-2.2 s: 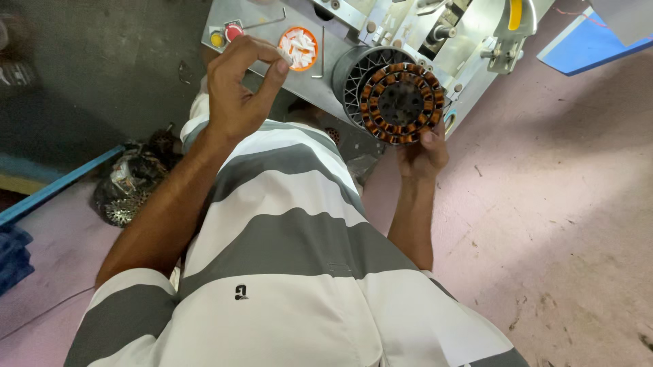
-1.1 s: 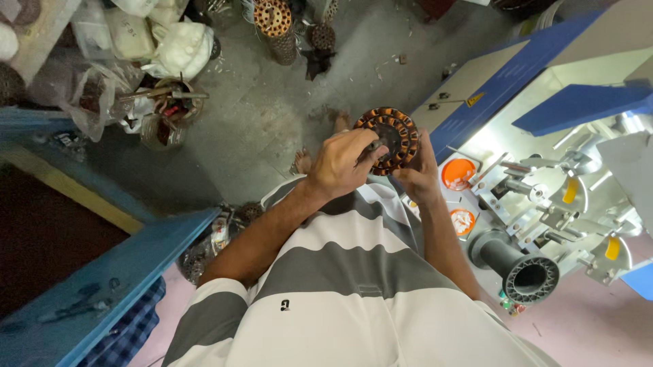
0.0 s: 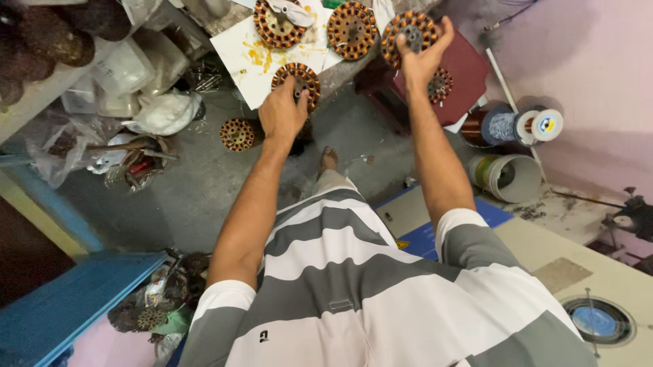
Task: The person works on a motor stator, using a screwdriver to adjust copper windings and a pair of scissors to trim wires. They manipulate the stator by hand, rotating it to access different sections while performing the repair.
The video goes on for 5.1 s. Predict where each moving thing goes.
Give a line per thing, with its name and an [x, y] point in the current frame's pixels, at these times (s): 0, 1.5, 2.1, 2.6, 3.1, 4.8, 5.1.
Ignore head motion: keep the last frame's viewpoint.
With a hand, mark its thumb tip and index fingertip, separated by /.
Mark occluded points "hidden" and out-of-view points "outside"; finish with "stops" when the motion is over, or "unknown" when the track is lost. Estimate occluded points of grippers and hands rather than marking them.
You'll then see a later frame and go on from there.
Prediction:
copper-wound motor stator: [296, 88] [279, 204] [348, 298] [391, 317] [394, 326] stops
left hand: [307, 92]/[294, 86] [251, 189]/[248, 182] [333, 279]/[334, 273] [384, 332]/[390, 335] [382, 323]/[406, 312] [388, 330]/[404, 326] [387, 331]/[403, 323]
right hand: [399, 36]/[446, 17] [285, 212]/[300, 192] [346, 298]/[360, 304] [394, 328]/[405, 328] [385, 335]/[407, 338] unknown

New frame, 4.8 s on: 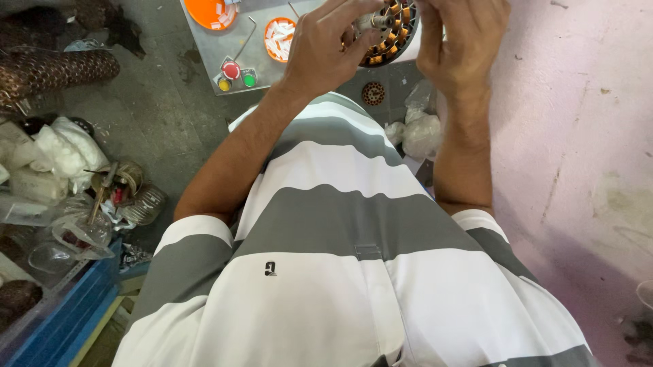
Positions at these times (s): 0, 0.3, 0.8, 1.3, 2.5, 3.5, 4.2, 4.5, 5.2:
copper-wound motor stator: [384, 24] [378, 26] [378, 17] [367, 38] [383, 30] [370, 25] [407, 24] [405, 19] [382, 35]
left hand: [376, 35]/[378, 0] [378, 38]/outside [417, 30]/[399, 1] [366, 36]/[355, 44] [334, 124]/[308, 128] [350, 28]/[346, 21] [227, 41]/[240, 45] [351, 6]/outside [332, 13]/[344, 17]

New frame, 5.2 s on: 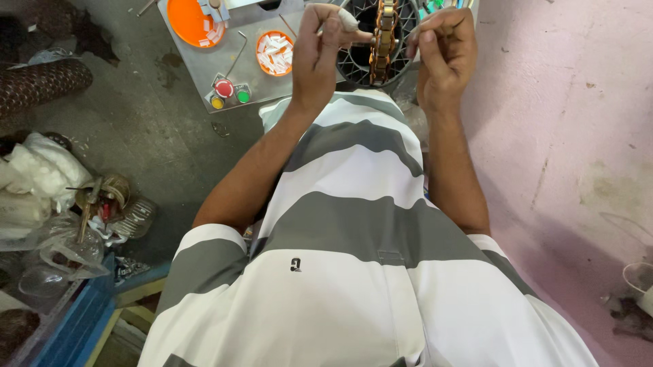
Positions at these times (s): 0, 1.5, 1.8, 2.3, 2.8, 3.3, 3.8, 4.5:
copper-wound motor stator: [384, 41] [353, 36] [355, 38] [355, 47] [355, 55] stops
left hand: [334, 21]/[345, 24] [362, 51]/[360, 44] [362, 51]/[359, 47] [359, 57]/[356, 50] [360, 65]/[358, 57] stops
right hand: [425, 31]/[430, 29] [421, 34]/[435, 34] [419, 30]/[438, 28] [376, 57]/[375, 49] [377, 56]/[379, 57] [379, 53]/[388, 58] [374, 68]/[379, 68] [377, 73]/[384, 73]

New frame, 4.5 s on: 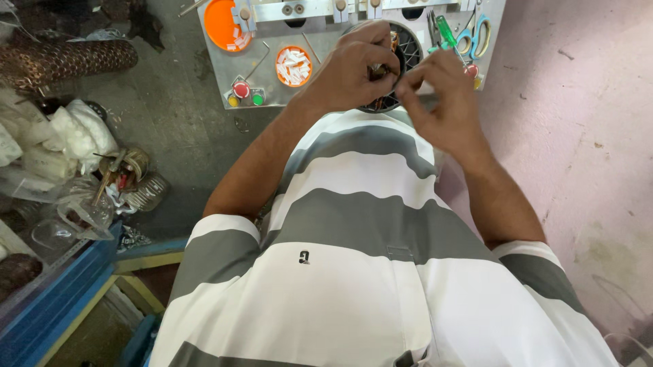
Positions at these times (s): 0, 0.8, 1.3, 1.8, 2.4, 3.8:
copper-wound motor stator: [386, 69] [386, 68] [385, 71] [387, 73] [394, 69] [411, 60]
left hand: [390, 80]/[392, 71] [391, 79]/[392, 69] [393, 75]/[390, 71] [403, 60]/[403, 53] [405, 64]/[402, 49] [366, 55]/[364, 41]
right hand: [404, 88]/[410, 89] [414, 73]/[418, 77] [420, 73]/[426, 78] [413, 94]/[416, 87] [414, 58]/[419, 47] [390, 103]/[451, 46]

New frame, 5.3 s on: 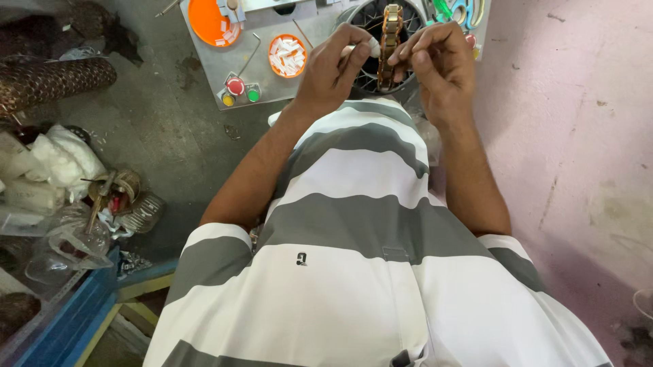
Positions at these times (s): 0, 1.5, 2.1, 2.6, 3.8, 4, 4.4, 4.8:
copper-wound motor stator: [389, 47] [363, 47] [357, 43] [358, 53] [354, 57] [357, 58] stops
left hand: [368, 44]/[365, 43] [367, 62]/[364, 44] [363, 51]/[359, 47] [364, 57]/[359, 51] [363, 63]/[361, 57] stops
right hand: [418, 51]/[422, 46] [421, 46]/[431, 38] [411, 34]/[434, 23] [382, 47]/[381, 41] [385, 61]/[388, 59] [383, 64]/[383, 63] [389, 59]/[393, 59] [388, 57]/[392, 57]

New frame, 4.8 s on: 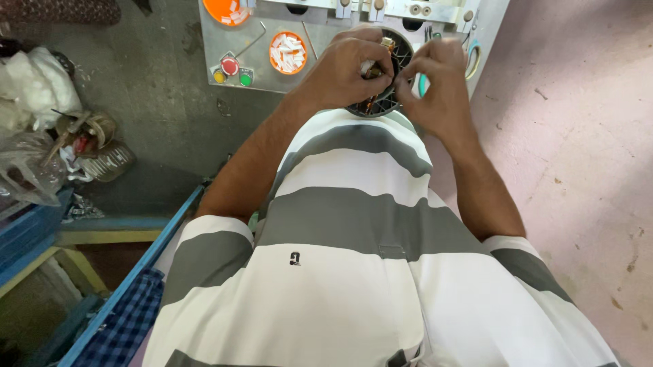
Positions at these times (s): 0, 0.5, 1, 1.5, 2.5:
left hand: [384, 80]/[384, 74] [386, 78]/[384, 71] [385, 76]/[384, 70] [385, 56]/[388, 45] [359, 57]/[349, 60]
right hand: [404, 79]/[407, 80] [405, 75]/[407, 74] [400, 85]/[403, 86] [411, 75]/[416, 72] [411, 69]/[426, 51]

